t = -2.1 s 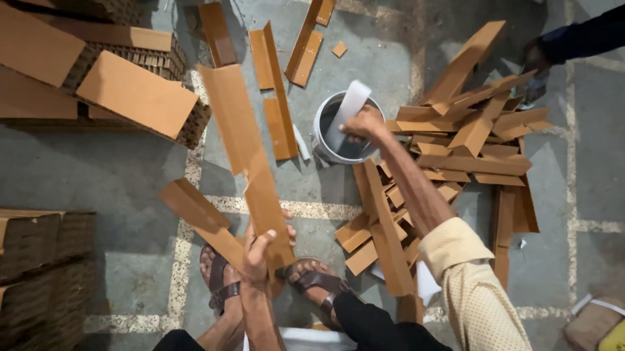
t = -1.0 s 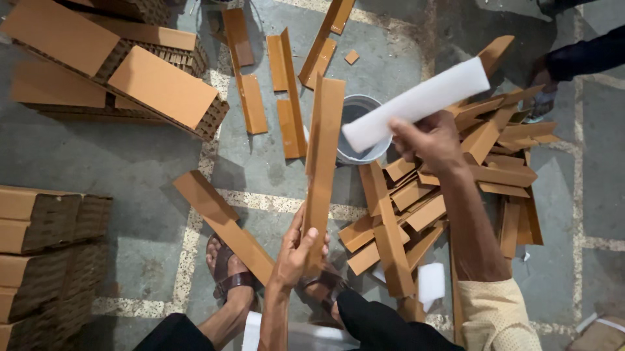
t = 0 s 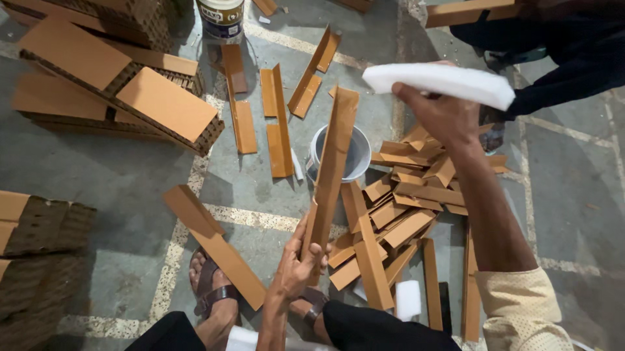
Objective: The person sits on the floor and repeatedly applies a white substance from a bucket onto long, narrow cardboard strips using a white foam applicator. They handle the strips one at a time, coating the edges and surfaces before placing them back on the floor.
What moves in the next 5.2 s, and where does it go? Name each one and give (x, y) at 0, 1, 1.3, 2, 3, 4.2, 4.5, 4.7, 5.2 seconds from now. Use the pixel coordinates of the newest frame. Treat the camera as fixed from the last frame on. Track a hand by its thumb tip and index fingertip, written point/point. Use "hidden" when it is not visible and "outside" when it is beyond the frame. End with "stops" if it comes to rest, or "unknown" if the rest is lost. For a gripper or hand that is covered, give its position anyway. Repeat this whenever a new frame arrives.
white foam applicator strip: (439, 81) (381, 102) (365, 127) (323, 166) (278, 217) (323, 227) (278, 225) (291, 245) (288, 227)
notched brown cardboard angle strip: (330, 183) (327, 190) (319, 184) (292, 189) (262, 219) (253, 223) (252, 224) stops
left hand: (318, 244)/(313, 209) (314, 253)/(312, 215) (308, 248)/(307, 213) (289, 239)/(286, 216) (251, 243)/(276, 240) (254, 243)/(267, 236) stops
right hand: (393, 89)/(410, 73) (356, 124)/(356, 109) (344, 146)/(343, 136) (310, 186)/(307, 173) (277, 235)/(269, 228) (305, 247)/(290, 242) (276, 234)/(264, 232) (292, 258)/(274, 256) (281, 233)/(268, 231)

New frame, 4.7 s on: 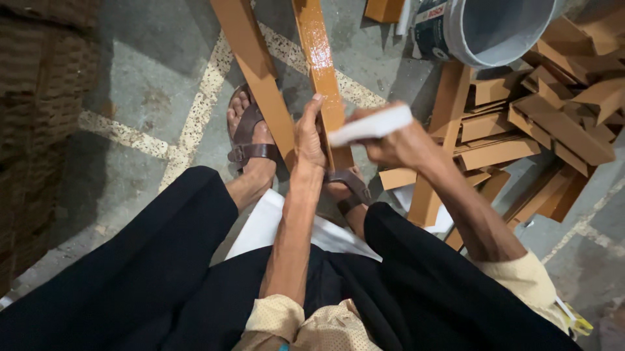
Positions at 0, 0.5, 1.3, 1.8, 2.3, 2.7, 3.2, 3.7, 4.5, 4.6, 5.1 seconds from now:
white foam applicator strip: (371, 125) (381, 101) (407, 147) (400, 164) (621, 37) outside outside (548, 38) (413, 133) (411, 141) (422, 138)
notched brown cardboard angle strip: (322, 76) (318, 75) (321, 73) (317, 71) (301, 174) (319, 109) (331, 85) (345, 80) (353, 71) (357, 73) (368, 79)
left hand: (316, 98)/(331, 97) (315, 99)/(329, 97) (315, 95)/(331, 94) (314, 93)/(308, 74) (288, 151)/(299, 157) (261, 96)/(270, 74) (248, 73)/(265, 58) (280, 83)/(275, 37) (333, 93)/(315, 45) (340, 94)/(321, 49) (353, 101)/(337, 52)
right hand: (365, 140)/(345, 129) (368, 105)/(353, 95) (381, 143)/(367, 137) (377, 175)/(363, 162) (554, 37)/(568, 26) (492, 8)/outside (521, 10)/(521, 9) (535, 53)/(524, 57) (387, 106)/(403, 87) (384, 107)/(399, 88) (401, 110)/(416, 91)

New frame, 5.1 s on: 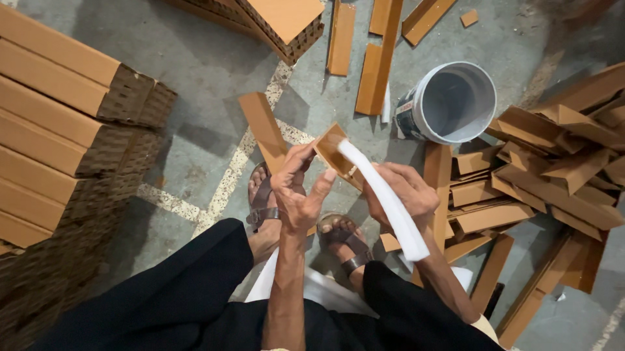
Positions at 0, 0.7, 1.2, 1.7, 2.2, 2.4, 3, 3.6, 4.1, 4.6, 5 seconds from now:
white foam applicator strip: (386, 196) (396, 190) (396, 187) (404, 201) (418, 203) (403, 197) (394, 176) (382, 126) (335, 86) (324, 96) (315, 99)
notched brown cardboard angle strip: (341, 157) (342, 158) (339, 160) (341, 162) (342, 160) (343, 164) (326, 146) (333, 165) (328, 202) (323, 214) (322, 210)
left hand: (331, 172)/(319, 141) (330, 173)/(318, 143) (328, 176)/(316, 144) (331, 175)/(319, 142) (331, 174)/(319, 141) (336, 174)/(322, 140) (332, 167)/(331, 154) (327, 183)/(343, 176) (317, 217)/(337, 213) (306, 226)/(332, 221) (311, 221)/(331, 220)
right hand: (369, 177)/(376, 163) (374, 171)/(381, 159) (371, 168)/(377, 156) (373, 179)/(381, 162) (378, 188)/(383, 171) (375, 181)/(379, 160) (370, 173)/(374, 166) (358, 143)/(365, 127) (326, 114)/(330, 112) (319, 118)/(322, 112) (317, 126)/(316, 117)

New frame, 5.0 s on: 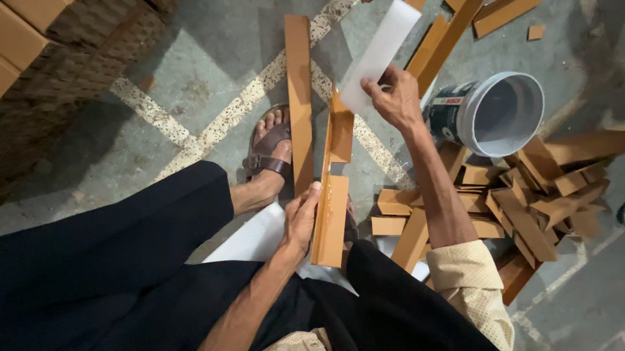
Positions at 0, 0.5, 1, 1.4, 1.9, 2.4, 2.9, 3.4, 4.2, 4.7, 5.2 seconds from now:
white foam applicator strip: (380, 55) (363, 76) (367, 90) (370, 121) (368, 94) (402, 118) (368, 109) (370, 127) (398, 174) (384, 156) (370, 124)
notched brown cardboard angle strip: (333, 177) (337, 175) (335, 176) (339, 175) (339, 164) (351, 148) (344, 140) (344, 133) (345, 131) (342, 128) (342, 127)
left hand: (317, 184)/(336, 191) (329, 191)/(336, 198) (330, 193)/(335, 192) (333, 192)/(336, 193) (334, 182)/(338, 183) (339, 169)/(343, 167) (337, 162)/(338, 160) (336, 157)/(338, 157) (331, 152)/(331, 148) stops
right hand: (366, 86)/(367, 75) (359, 98)/(358, 84) (359, 114)/(356, 105) (364, 145)/(358, 139) (362, 115)/(359, 106) (387, 137)/(378, 127) (369, 126)/(365, 118) (371, 140)/(360, 133) (377, 183)/(371, 173) (380, 155)/(376, 140) (364, 141)/(357, 134)

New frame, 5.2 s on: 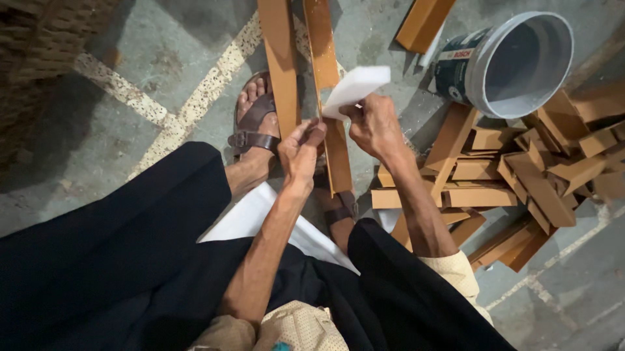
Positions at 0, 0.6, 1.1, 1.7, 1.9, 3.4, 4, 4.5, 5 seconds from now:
white foam applicator strip: (355, 90) (402, 102) (374, 151) (371, 103) (373, 160) (378, 184) (406, 183) (364, 199) (359, 193)
notched brown cardboard angle strip: (328, 96) (323, 94) (320, 94) (328, 96) (323, 93) (326, 89) (323, 83) stops
left hand: (322, 126)/(317, 119) (316, 120)/(307, 113) (314, 122)/(303, 115) (322, 120)/(326, 138) (316, 117)/(324, 129) (315, 111)/(325, 128) (309, 109)/(323, 120) stops
right hand: (351, 110)/(343, 103) (368, 121)/(365, 113) (347, 155)/(357, 149) (347, 116)/(354, 108) (352, 173)/(357, 163) (368, 183)/(350, 175) (375, 172)/(369, 163) (348, 192)/(340, 181) (349, 186)/(341, 170)

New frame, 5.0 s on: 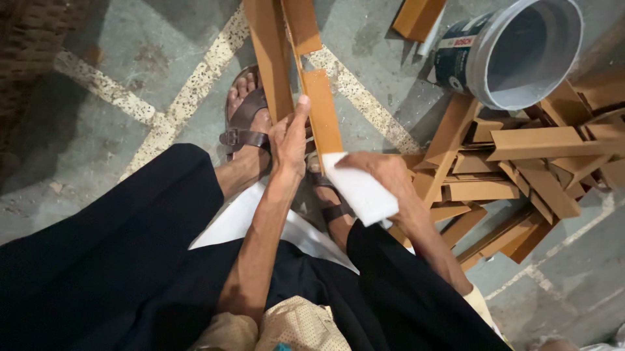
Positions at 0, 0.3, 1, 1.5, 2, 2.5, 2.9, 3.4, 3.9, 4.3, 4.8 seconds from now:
white foam applicator strip: (360, 188) (393, 181) (376, 178) (387, 169) (379, 179) (468, 188) (469, 202) (479, 210) (527, 277) (532, 289) (570, 243)
notched brown cardboard angle strip: (312, 70) (312, 73) (301, 74) (303, 72) (303, 67) (317, 104) (440, 55) outside stops
long brown cardboard angle strip: (563, 145) (563, 145) (563, 145) (563, 145) (563, 145) (563, 145) (563, 145) (563, 145) (574, 161) (579, 183) (438, 91)
left hand: (304, 99)/(315, 109) (302, 104)/(314, 109) (301, 104)/(309, 97) (304, 104)/(307, 95) (303, 103)/(305, 90) (315, 123)/(315, 103) (490, 61)/(490, 52) outside/(480, 12) (510, 155)/(481, 163) (533, 169)/(524, 161) (464, 66)/(467, 80)
right hand: (349, 181)/(340, 165) (360, 178)/(357, 157) (367, 181)/(355, 169) (371, 163)/(362, 157) (367, 180)/(358, 165) (430, 176)/(439, 166) (446, 190)/(452, 184) (462, 197)/(465, 192) (514, 245)/(513, 248) (525, 256)/(526, 263) (554, 203)/(574, 208)

